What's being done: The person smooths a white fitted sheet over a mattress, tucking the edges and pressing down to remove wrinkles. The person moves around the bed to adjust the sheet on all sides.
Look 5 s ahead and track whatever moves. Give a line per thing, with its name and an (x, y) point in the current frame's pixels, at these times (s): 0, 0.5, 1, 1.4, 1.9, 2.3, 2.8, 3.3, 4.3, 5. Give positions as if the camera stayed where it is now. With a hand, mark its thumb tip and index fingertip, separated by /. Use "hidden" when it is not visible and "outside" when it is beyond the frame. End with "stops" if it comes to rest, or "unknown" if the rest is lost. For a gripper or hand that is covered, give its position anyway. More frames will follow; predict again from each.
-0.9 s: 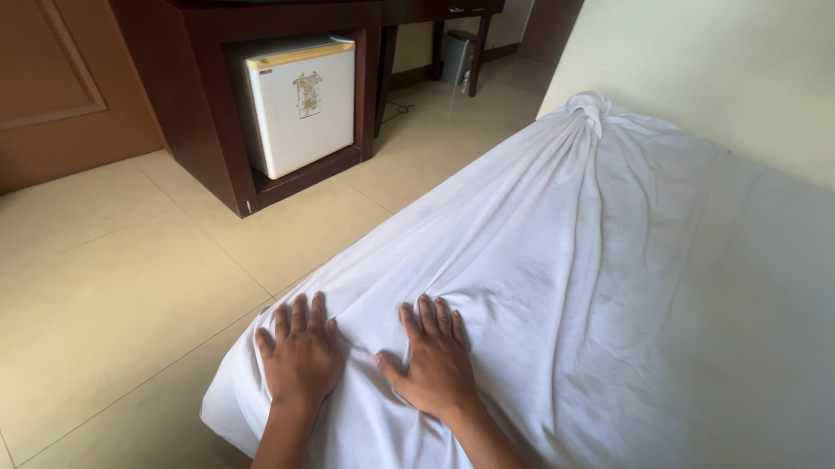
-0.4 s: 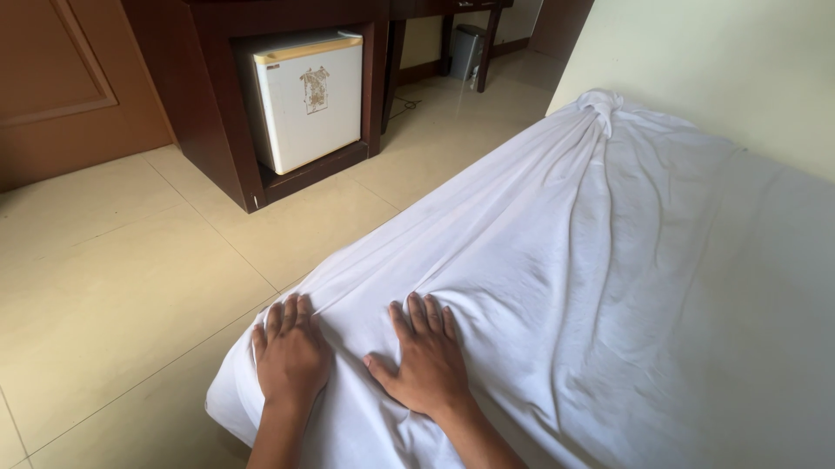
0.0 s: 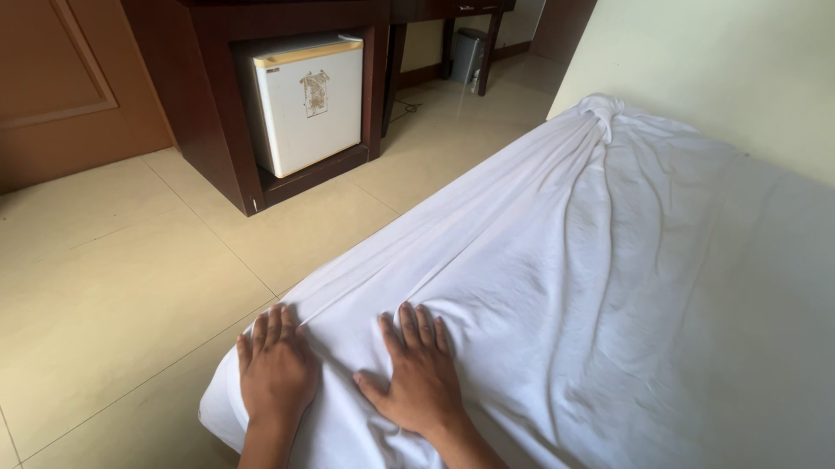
white bed sheet: (577, 306) (588, 314) (604, 323) (618, 336) (611, 323) (594, 311) (573, 314) (547, 327) (576, 339) (570, 349)
left hand: (300, 332)/(284, 309) (290, 336)/(281, 312) (344, 396)/(300, 362) (339, 403)/(298, 365) (332, 400)/(285, 360) (331, 399)/(286, 361) (334, 399)/(286, 359) (340, 408)/(329, 345) (350, 405)/(357, 359) (342, 401)/(346, 349)
right hand: (359, 378)/(388, 316) (371, 365)/(385, 325) outside/(400, 401) outside/(398, 419) outside/(400, 419) outside/(397, 396) outside/(393, 394) (358, 464)/(394, 395) (393, 435)/(399, 410) (380, 465)/(389, 397)

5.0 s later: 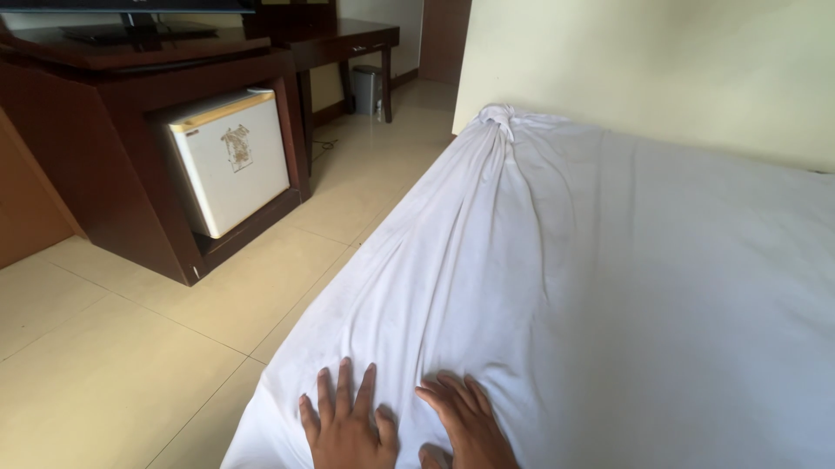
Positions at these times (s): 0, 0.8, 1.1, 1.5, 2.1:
white bed sheet: (555, 300) (579, 315) (586, 314) (581, 311) (578, 311)
left hand: (381, 411)/(369, 364) (426, 382)/(408, 341) (473, 388)/(461, 342) (470, 403)/(457, 353) (466, 399)/(453, 353)
right hand: (434, 452)/(423, 390) (589, 411)/(605, 376) (590, 415)/(609, 383) (581, 431)/(608, 386) (590, 425)/(608, 390)

